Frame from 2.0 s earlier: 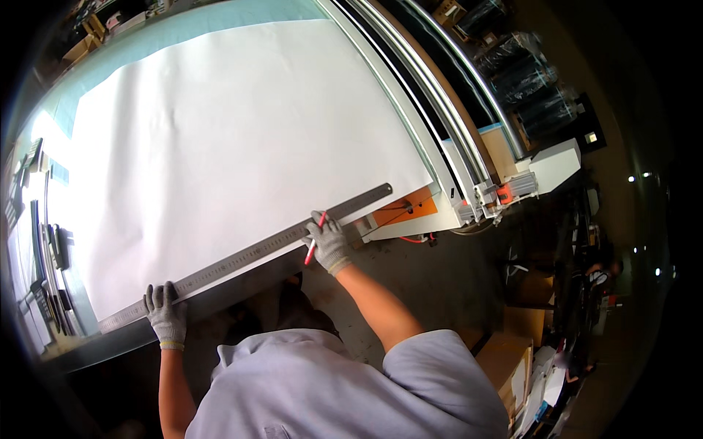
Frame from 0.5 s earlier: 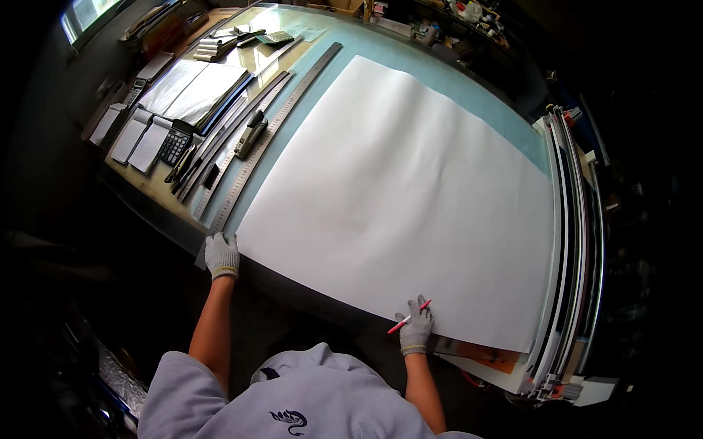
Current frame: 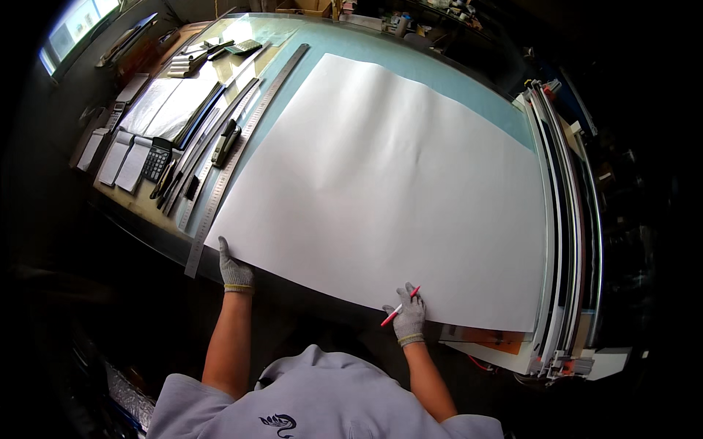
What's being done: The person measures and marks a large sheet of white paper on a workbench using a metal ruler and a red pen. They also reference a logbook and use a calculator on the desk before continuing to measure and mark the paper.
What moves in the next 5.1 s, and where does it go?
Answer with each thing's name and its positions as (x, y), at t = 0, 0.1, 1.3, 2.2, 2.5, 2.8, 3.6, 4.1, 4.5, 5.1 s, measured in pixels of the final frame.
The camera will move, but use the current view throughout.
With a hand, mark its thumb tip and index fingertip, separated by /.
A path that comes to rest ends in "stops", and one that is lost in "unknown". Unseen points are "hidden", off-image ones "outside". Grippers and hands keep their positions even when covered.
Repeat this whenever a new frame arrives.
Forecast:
large white paper sheet: (384, 187) (393, 185) (426, 149) (363, 167) (366, 171) (393, 176) (368, 160) (399, 199) (397, 194) (406, 197)
red and white pen: (400, 307) (392, 308) (393, 245) (482, 282) (485, 297) (465, 322) (407, 262) (388, 306) (383, 309) (363, 330)
left hand: (221, 236)/(236, 228) (241, 244)/(252, 234) (325, 231)/(326, 220) (279, 257)/(295, 251) (279, 265)/(277, 256) (289, 240)/(283, 230) (240, 266)/(241, 262) (237, 242)/(236, 243) (220, 244)/(218, 240) (196, 262)/(195, 259)
right hand: (383, 309)/(397, 290) (373, 312)/(390, 290) (391, 245)/(396, 246) (472, 275)/(482, 278) (476, 290)/(484, 294) (474, 311)/(469, 317) (401, 257)/(406, 262) (400, 304)/(394, 308) (390, 304)/(390, 309) (354, 313)/(359, 314)

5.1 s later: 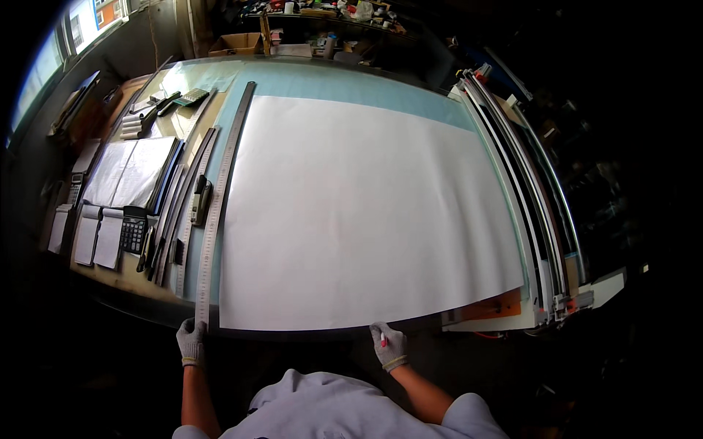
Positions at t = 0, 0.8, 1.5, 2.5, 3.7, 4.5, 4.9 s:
wide metal ruler with rounded end: (218, 198) (332, 251) (460, 286) (466, 284) (475, 284) (472, 283) (468, 284)
red and white pen: (382, 338) (391, 331) (493, 287) (465, 291) (499, 289) stops
left hand: (202, 321)/(200, 320) (320, 289)/(344, 255) (423, 303)/(433, 280) (425, 301)/(430, 282) (425, 306)/(434, 281) (416, 296)/(420, 283) (413, 295)/(417, 282)
right hand: (369, 326)/(373, 325) (384, 328)/(391, 312) (485, 286)/(497, 275) (461, 287)/(463, 276) (493, 286)/(501, 278) stops

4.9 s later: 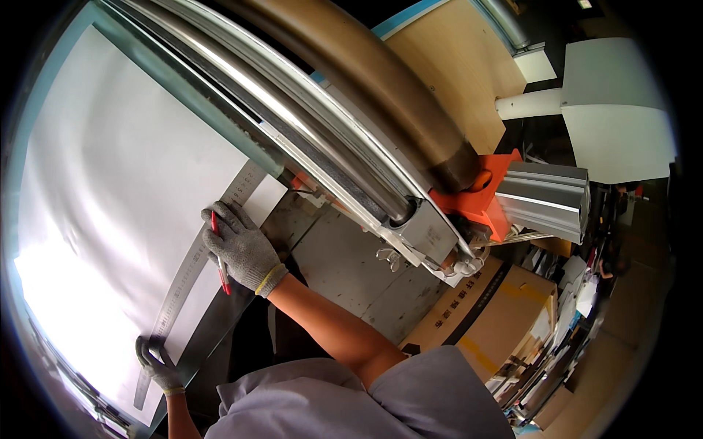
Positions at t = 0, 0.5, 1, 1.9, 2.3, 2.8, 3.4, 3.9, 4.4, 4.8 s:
wide metal ruler with rounded end: (187, 277) (186, 275) (181, 294) (141, 383) (147, 375) (155, 365) (163, 355) (170, 346) (176, 337) (180, 332)
red and white pen: (220, 254) (219, 255) (234, 248) (160, 397) (153, 410) stops
left hand: (155, 349)/(144, 340) (156, 349)/(143, 340) (167, 345)/(151, 337) (156, 410)/(141, 409) (160, 409)/(144, 404) stops
right hand: (210, 253)/(210, 233) (213, 254)/(209, 234) (224, 246)/(219, 228) (153, 391)/(149, 388) (149, 406)/(146, 406) stops

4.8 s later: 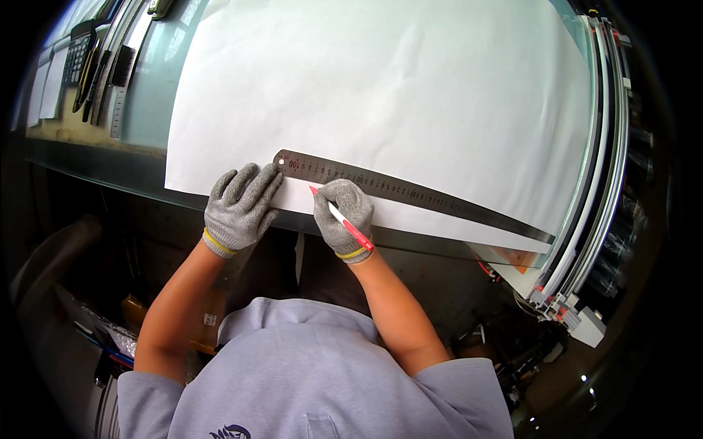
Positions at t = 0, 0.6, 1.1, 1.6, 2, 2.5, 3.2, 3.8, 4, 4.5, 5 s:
wide metal ruler with rounded end: (420, 195) (420, 196) (419, 194) (425, 183) (425, 183) (457, 184) (461, 195) (438, 184) (441, 187) (436, 186) (425, 206)
red and white pen: (341, 218) (340, 215) (342, 216) (366, 267) (452, 267) (536, 251) (536, 245) (472, 225) (424, 207) (414, 198) (394, 236)
left hand: (271, 211)/(278, 175) (272, 211)/(278, 175) (272, 210)/(277, 173) (265, 204)/(272, 171) (328, 216)/(311, 223) (470, 224)/(487, 208) (476, 227)/(489, 207) (329, 239)/(331, 219) (234, 225)/(223, 206) (277, 173)/(275, 142) (290, 223)/(288, 189)
right hand: (318, 191)/(323, 193) (316, 192)/(322, 192) (314, 194)/(321, 193) (344, 250)/(349, 237) (438, 245)/(447, 259) (530, 238)/(534, 240) (529, 235)/(535, 237) (457, 209)/(471, 202) (406, 194)/(422, 182) (396, 186)/(410, 175) (377, 223)/(389, 211)

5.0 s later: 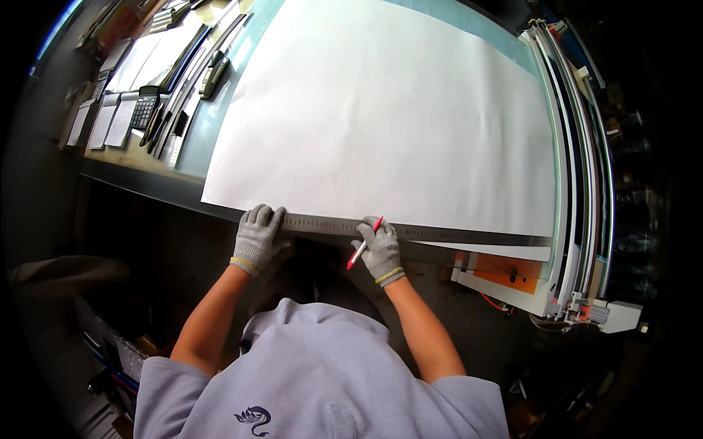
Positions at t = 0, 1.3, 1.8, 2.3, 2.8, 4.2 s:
large white paper sheet: (390, 119) (390, 119) (390, 119) (375, 89) (380, 84) (379, 94)
wide metal ruler with rounded end: (401, 232) (196, 65) (199, 56) stops
red and white pen: (365, 244) (195, 147) (184, 146) stops
left hand: (285, 239)/(282, 208) (157, 176)/(150, 175) (192, 186)/(196, 179) (233, 144)/(241, 151) (230, 93)/(230, 103) (235, 167)/(237, 168)
right hand: (355, 243)/(361, 228) (207, 147)/(208, 138) (286, 193)/(299, 174) (291, 235)/(318, 215) (326, 202)/(328, 176) (469, 261)/(464, 262)

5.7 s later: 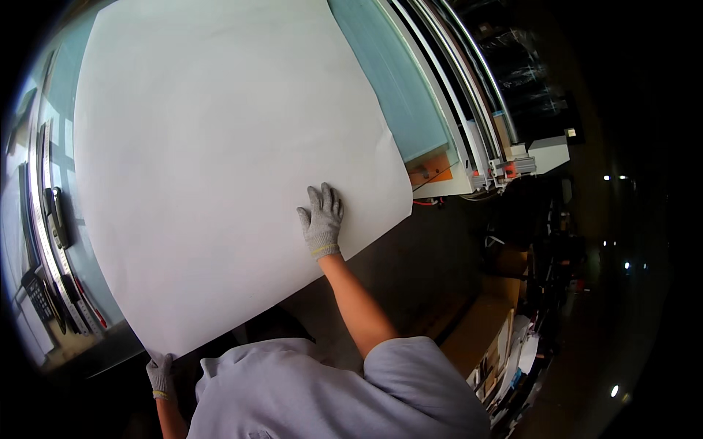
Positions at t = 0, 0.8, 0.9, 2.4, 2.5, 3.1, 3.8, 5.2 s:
large white paper sheet: (225, 154) (23, 221) stops
red and white pen: (90, 307) (90, 307) (90, 307) (95, 243) (96, 242) (64, 268) stops
left hand: (169, 357)/(169, 354) (135, 360)/(137, 361) (125, 360)/(127, 362) (59, 377)/(59, 378) (58, 373)/(59, 374) unknown
right hand: (300, 209)/(313, 188) (316, 207)/(326, 190) (303, 212)/(312, 194) (109, 239)/(111, 224) (109, 239)/(110, 223) (29, 308)/(30, 300) unknown

